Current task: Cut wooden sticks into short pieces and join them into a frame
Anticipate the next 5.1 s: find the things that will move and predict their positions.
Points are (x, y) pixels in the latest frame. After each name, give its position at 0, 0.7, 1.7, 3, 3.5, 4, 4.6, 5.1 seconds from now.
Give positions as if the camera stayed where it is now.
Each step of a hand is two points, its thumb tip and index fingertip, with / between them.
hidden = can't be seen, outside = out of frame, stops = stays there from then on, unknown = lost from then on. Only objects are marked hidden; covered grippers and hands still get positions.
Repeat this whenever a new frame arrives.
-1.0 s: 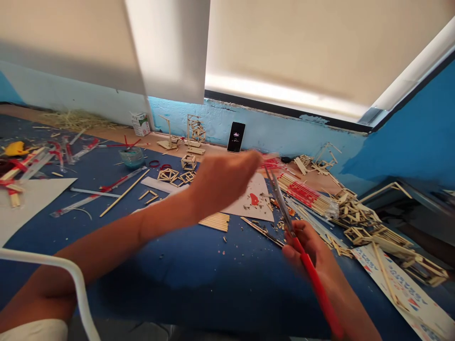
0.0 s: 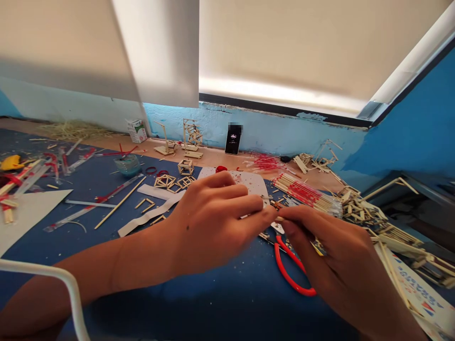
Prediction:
red and yellow scissors: (278, 228) (278, 228) (278, 228) (331, 234) (281, 237) (277, 229) (273, 220) (268, 214)
short wooden stick: (277, 218) (266, 207) (262, 202) (279, 181) (276, 195) (271, 202) (266, 191) (265, 197)
left hand: (267, 212)/(271, 214) (257, 209)/(248, 216) (249, 208)/(248, 215) (261, 191)/(270, 206) (262, 201)/(263, 211) (259, 216)/(259, 219) (257, 198)/(256, 208) (254, 206)/(252, 217)
right hand: (285, 224)/(277, 227) (272, 213)/(271, 225) (266, 207)/(265, 218) (314, 261)/(308, 238) (272, 294)/(271, 233) unknown

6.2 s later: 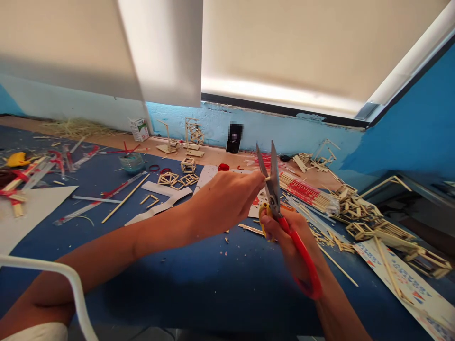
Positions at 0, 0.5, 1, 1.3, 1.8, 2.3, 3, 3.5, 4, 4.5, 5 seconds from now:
red and yellow scissors: (274, 204) (269, 200) (271, 200) (273, 202) (276, 218) (272, 219) stops
short wooden stick: (267, 178) (263, 175) (265, 179) (264, 174) (272, 173) (275, 197) (262, 187) (204, 159) (207, 175) (239, 195) (293, 217)
left hand: (255, 189)/(255, 195) (249, 185)/(253, 191) (248, 183)/(252, 192) (248, 175)/(251, 182) (261, 176)/(255, 182) (261, 197)/(258, 202) (255, 182)/(243, 191) (202, 162)/(210, 167) (198, 188)/(193, 179) (241, 203)/(237, 199) (296, 220)/(295, 230)
right hand: (261, 215)/(268, 232) (258, 215)/(258, 224) (259, 213)/(261, 225) (260, 210)/(265, 228) (280, 228)/(288, 224) (283, 205)/(272, 207) (265, 192)/(265, 205) (274, 173)/(270, 165) (216, 177)/(206, 174) (248, 196)/(243, 192) (298, 216)/(294, 214)

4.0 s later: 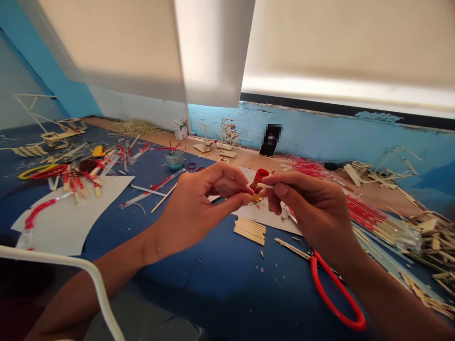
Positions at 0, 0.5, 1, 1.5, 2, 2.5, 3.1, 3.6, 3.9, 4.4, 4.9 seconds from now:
short wooden stick: (264, 186) (303, 216) (381, 260) (348, 260) (376, 266) (402, 269) (373, 269) (281, 233) (223, 212) stops
left hand: (252, 199)/(248, 188) (310, 228)/(303, 222) (397, 268)/(401, 285) (376, 256)/(354, 260) (373, 262)/(357, 271) (405, 278)/(381, 290) (378, 273)/(353, 290) (285, 234)/(272, 252) (230, 215)/(222, 219) (266, 240)/(270, 219) (267, 252)/(272, 227)
right hand: (274, 190)/(264, 185) (316, 219)/(313, 214) (396, 261)/(388, 256) (368, 240)/(353, 236) (405, 263)/(385, 262) (398, 273)/(368, 265) (355, 277)/(345, 287) unknown

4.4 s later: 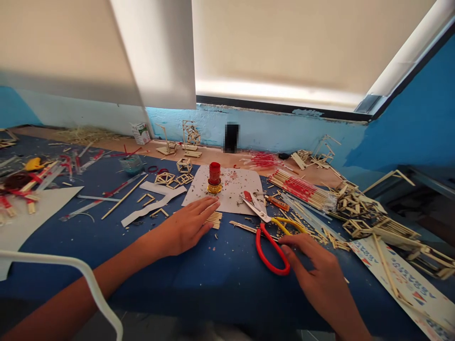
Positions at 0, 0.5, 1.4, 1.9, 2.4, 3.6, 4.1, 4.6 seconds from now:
long white sandpaper strip: (154, 207) (154, 207) (156, 201) (155, 202) (175, 216) (209, 254) stops
short wooden stick: hidden hidden hidden (215, 213) (216, 217) (244, 250) (240, 247) (228, 201)
left hand: (213, 224)/(221, 207) (216, 235)/(224, 214) (164, 203)/(166, 197) (169, 200)/(168, 196) (179, 220)/(188, 211) (212, 290)/(225, 263) (211, 290)/(225, 264) (202, 283)/(225, 263)
right hand: (283, 246)/(278, 244) (248, 232)/(243, 236) (222, 216)/(223, 220) (227, 211)/(226, 214) (222, 213)/(222, 220) (243, 256)/(239, 265) (247, 259)/(245, 267) (232, 204)/(235, 206)

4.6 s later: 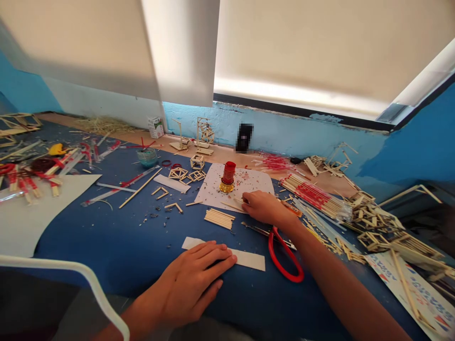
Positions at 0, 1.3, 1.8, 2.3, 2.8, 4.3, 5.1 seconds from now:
short wooden stick: (231, 207) (246, 243) (261, 247) (283, 239) (275, 250) hidden (231, 208)
short wooden stick: (223, 213) (223, 213) (223, 213) (223, 213) (223, 213) (216, 210) (249, 253)
left hand: (216, 279)/(239, 261) (213, 279)/(240, 264) (213, 279)/(240, 264) (219, 274)/(239, 264) (267, 267)/(269, 255) (221, 296)/(236, 261) (219, 296)/(234, 273)
right hand: (245, 203)/(248, 206) (247, 254)/(242, 260) (259, 255)/(251, 259) (269, 245)/(267, 250) (277, 249)/(270, 253) (228, 210)/(227, 214) (246, 262)/(250, 273)

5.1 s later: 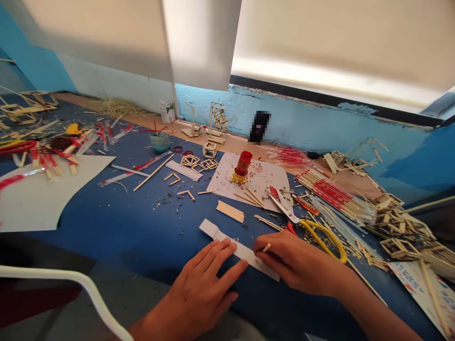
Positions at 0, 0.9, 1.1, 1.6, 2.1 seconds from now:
long white sandpaper strip: (239, 249) (240, 250) (240, 249) (240, 250) (243, 264)
short wooden stick: (266, 248) (264, 249) (268, 248) (293, 268) (298, 264)
left hand: (230, 285)/(247, 265) (231, 285)/(246, 263) (232, 287)/(247, 264) (230, 287)/(247, 265) (279, 289)/(278, 271)
right hand: (261, 256)/(264, 267) (256, 252)/(259, 267) (262, 256)/(267, 269) (288, 261)/(289, 276) (300, 251)/(293, 256)

